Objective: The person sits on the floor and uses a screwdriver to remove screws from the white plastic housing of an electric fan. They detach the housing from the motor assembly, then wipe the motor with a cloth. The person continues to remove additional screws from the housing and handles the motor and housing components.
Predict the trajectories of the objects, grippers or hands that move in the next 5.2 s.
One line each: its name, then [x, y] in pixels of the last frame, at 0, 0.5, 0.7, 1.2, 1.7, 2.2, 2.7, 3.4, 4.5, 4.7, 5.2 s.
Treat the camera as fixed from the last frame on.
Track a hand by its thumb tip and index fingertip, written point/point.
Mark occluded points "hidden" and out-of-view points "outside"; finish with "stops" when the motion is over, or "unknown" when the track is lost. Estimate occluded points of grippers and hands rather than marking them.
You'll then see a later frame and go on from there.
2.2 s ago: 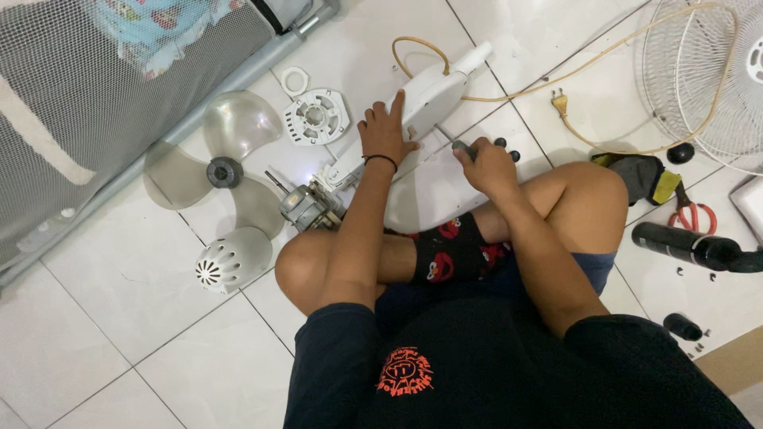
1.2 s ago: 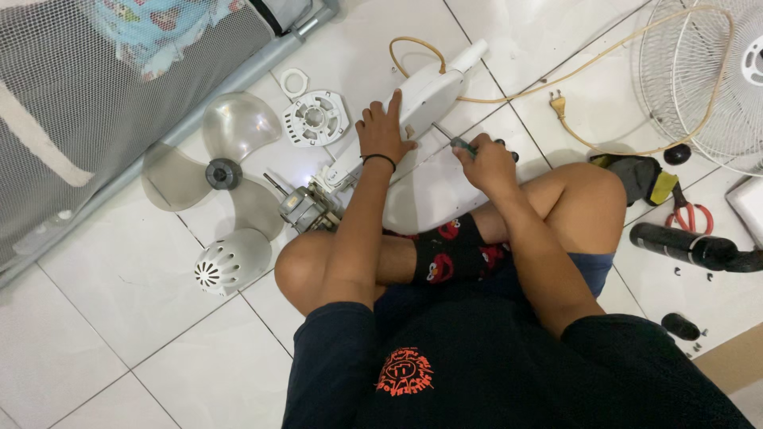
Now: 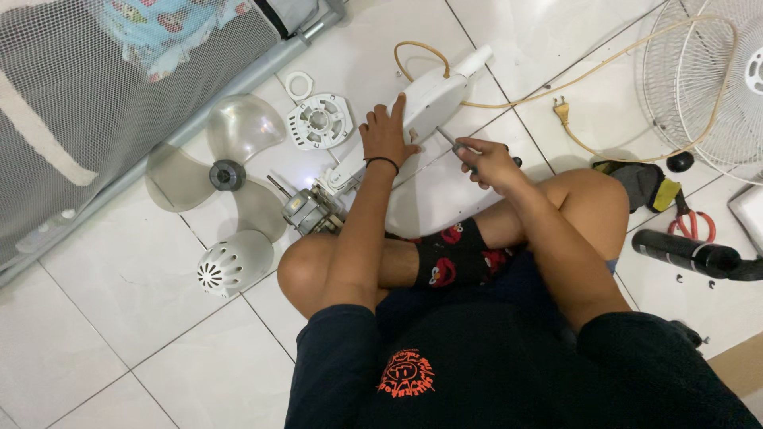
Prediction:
screwdriver with teal handle: [459, 149] [458, 145] [458, 144] [458, 147] [459, 145] [459, 144] [460, 151] [449, 190] [479, 186] stops
white fan housing with attached motor: [410, 114] [410, 114] [410, 114] [410, 114] [410, 114] [410, 114] [410, 114] [386, 149] [390, 133] [387, 138] [318, 153]
yellow and grey cloth: [640, 184] [640, 184] [640, 184] [640, 184] [640, 184] [640, 184] [640, 184] [640, 184] [647, 168] [646, 170] [687, 160]
left hand: [419, 154]/[401, 95] [419, 155]/[401, 95] [420, 155]/[401, 95] [419, 156]/[400, 96] [421, 155]/[401, 95] [422, 155]/[402, 96] [420, 155]/[400, 95] [378, 166]/[338, 136] [352, 146]/[333, 137] [354, 142]/[326, 123] [304, 138]/[281, 124]
right hand: [459, 153]/[457, 143] [457, 158]/[459, 139] [456, 157]/[459, 142] [457, 154]/[460, 140] [459, 156]/[463, 140] [462, 159]/[462, 140] [460, 164]/[470, 144] [462, 186]/[457, 170] [639, 172]/[670, 166] [636, 175]/[674, 166] [737, 147]/[729, 140]

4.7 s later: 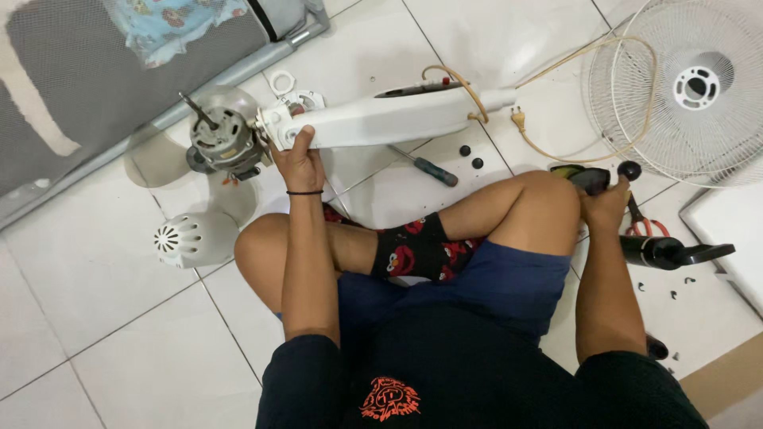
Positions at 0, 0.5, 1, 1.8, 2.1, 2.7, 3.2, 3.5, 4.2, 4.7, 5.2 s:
white fan housing with attached motor: [340, 126] [259, 121] [245, 130] [296, 51] [299, 28] [307, 31] [320, 35] [343, 45] [358, 42] [355, 38] [339, 21]
yellow and grey cloth: [584, 179] [602, 160] [339, 162] [361, 95] [349, 99] [367, 37] [367, 80] [385, 93] [379, 98] [372, 83] [348, 76]
left hand: [309, 129]/[284, 109] [249, 110]/[226, 94] [289, 128]/[274, 122] [343, 75]/[318, 49] [348, 55]/[327, 33] [346, 56]/[333, 40] [358, 60]/[341, 22] [378, 69]/[363, 37] [380, 60]/[365, 31] [365, 54]/[350, 16] [371, 54]/[361, 29]
right hand: [576, 184]/[610, 178] [644, 152]/[640, 146] [393, 125]/[397, 125] [335, 120]/[341, 72] [335, 69]/[323, 50] [371, 48]/[360, 18] [382, 30]/[372, 15] [409, 40]/[398, 23] [396, 64]/[386, 51] [405, 63]/[386, 41] [368, 75]/[339, 52]

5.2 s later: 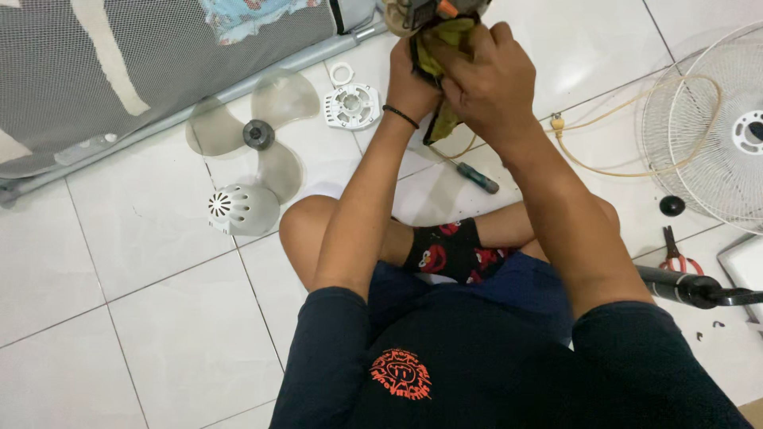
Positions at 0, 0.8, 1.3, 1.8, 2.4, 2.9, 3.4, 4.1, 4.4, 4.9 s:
white fan housing with attached motor: [427, 19] [403, 38] [407, 43] [394, 36] [403, 43] [397, 44] [419, 53] [404, 41] [399, 39] [417, 48]
yellow and grey cloth: [444, 66] [434, 77] [454, 105] [432, 99] [432, 125] [419, 128] [469, 110] [430, 124] [434, 112] [440, 108]
left hand: [451, 54]/[445, 30] [443, 69]/[434, 28] [429, 75]/[403, 28] [441, 77]/[424, 39] [433, 69]/[426, 40] [422, 65]/[417, 51] [448, 72]/[424, 50] [429, 66]/[421, 35] [420, 68]/[411, 28] [429, 73]/[413, 25]
right hand: [455, 70]/[434, 43] [449, 79]/[444, 54] [454, 43]/[445, 19] [445, 77]/[425, 55] [428, 68]/[436, 71] [427, 75]/[424, 68] [510, 57]/[515, 43] [449, 65]/[450, 63] [429, 66]/[427, 55] [468, 49]/[463, 33]

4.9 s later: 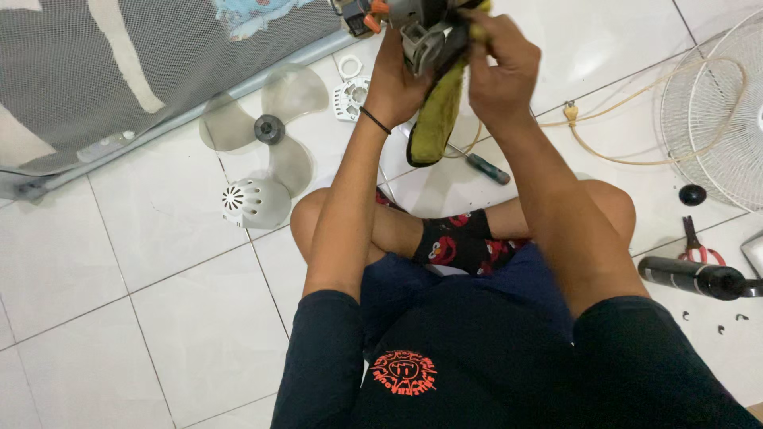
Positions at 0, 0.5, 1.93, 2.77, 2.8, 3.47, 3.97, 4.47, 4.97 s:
white fan housing with attached motor: [417, 38] [420, 42] [430, 42] [416, 108] [418, 109] [426, 76] [433, 45] [406, 22] [412, 17]
yellow and grey cloth: [439, 98] [475, 81] [465, 94] hidden hidden hidden [467, 89] [436, 51] [433, 90]
left hand: [430, 64]/[414, 15] [438, 64]/[418, 19] [447, 84]/[421, 16] [421, 64]/[404, 37] [421, 64]/[403, 41] unknown
right hand: [467, 37]/[461, 20] [452, 28]/[463, 11] [468, 76]/[471, 35] unknown

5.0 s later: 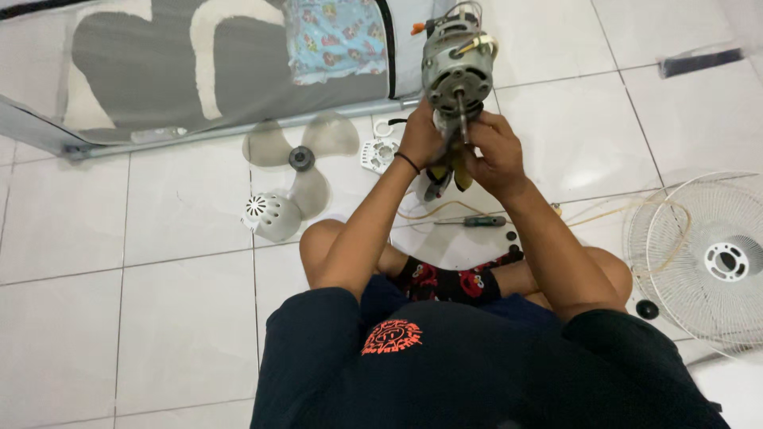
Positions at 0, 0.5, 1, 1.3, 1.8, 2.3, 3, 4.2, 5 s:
white fan housing with attached motor: [451, 105] [464, 102] [460, 114] [457, 104] [460, 112] [457, 125] [451, 126] [440, 130] [442, 132]
yellow and grey cloth: [457, 157] [472, 145] [477, 145] [449, 143] [503, 147] [468, 160] [474, 160] [480, 140] [482, 148]
left hand: [455, 117]/[445, 94] [466, 125]/[448, 97] [459, 134]/[443, 110] [462, 128]/[449, 106] [472, 135]/[454, 112] [446, 138]/[443, 125] [459, 147]/[441, 112] [453, 148]/[443, 127] [458, 149]/[442, 127]
right hand: [466, 141]/[465, 135] [481, 133]/[488, 130] [477, 144]/[474, 143] [466, 138]/[458, 126] [522, 129]/[540, 122] [484, 139]/[476, 121] [476, 135]/[476, 119] [471, 143]/[478, 122] [461, 144]/[484, 108]

